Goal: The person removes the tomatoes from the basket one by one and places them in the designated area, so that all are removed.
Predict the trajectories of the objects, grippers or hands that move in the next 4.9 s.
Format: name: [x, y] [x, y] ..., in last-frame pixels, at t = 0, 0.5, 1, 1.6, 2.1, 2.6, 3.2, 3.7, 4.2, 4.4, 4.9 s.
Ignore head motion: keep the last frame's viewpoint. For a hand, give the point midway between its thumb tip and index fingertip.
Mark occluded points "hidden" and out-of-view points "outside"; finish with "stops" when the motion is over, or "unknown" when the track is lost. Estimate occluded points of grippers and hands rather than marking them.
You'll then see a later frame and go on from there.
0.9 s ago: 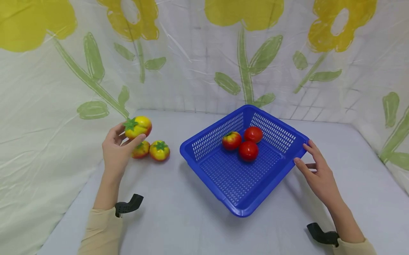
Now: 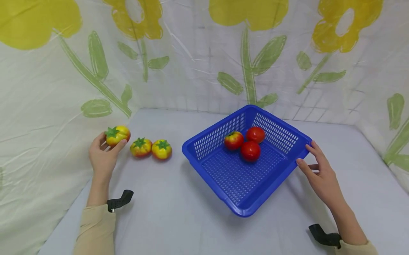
yellow-red tomato with green stem: [118, 136] [118, 141] [120, 146] stops
left hand: [111, 135] [112, 140] [115, 144] [115, 144] [115, 142] [112, 137] [116, 135] [123, 135] [144, 129] [165, 124] [210, 115]

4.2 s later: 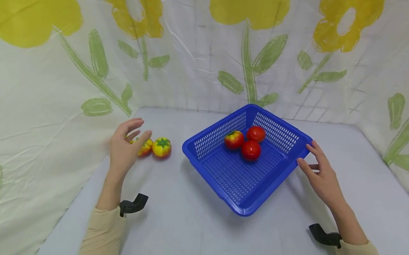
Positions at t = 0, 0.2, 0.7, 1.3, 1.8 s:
left hand: [144, 128] [165, 123] [211, 114] [240, 122] [244, 125]

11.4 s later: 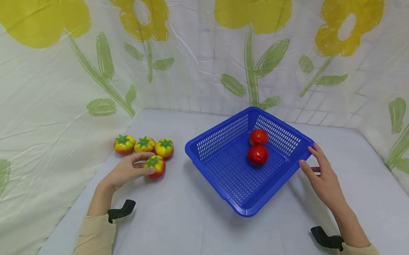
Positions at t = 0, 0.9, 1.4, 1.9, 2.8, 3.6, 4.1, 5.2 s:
left hand: [151, 163] [151, 163] [151, 164] [150, 162] [146, 157] [141, 154] [148, 148] [226, 123]

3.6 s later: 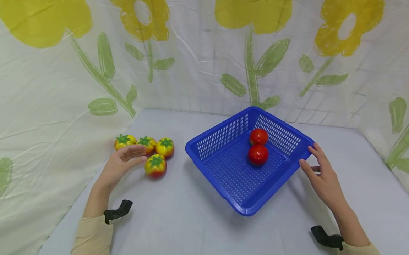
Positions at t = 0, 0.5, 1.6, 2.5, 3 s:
left hand: [142, 154] [149, 147] [226, 123] [262, 131] [267, 138]

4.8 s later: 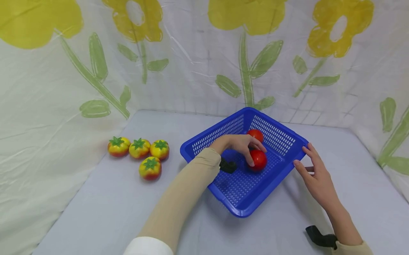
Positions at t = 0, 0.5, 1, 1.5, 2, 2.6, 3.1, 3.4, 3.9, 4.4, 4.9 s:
glossy red tomato: [257, 160] [261, 161] [263, 158] [265, 156] [265, 155] [266, 149] [267, 141] [268, 136] [270, 127] [245, 121] [208, 119]
left hand: [257, 158] [262, 158] [263, 155] [265, 154] [265, 152] [267, 146] [266, 136] [267, 131] [268, 124] [243, 119] [206, 116]

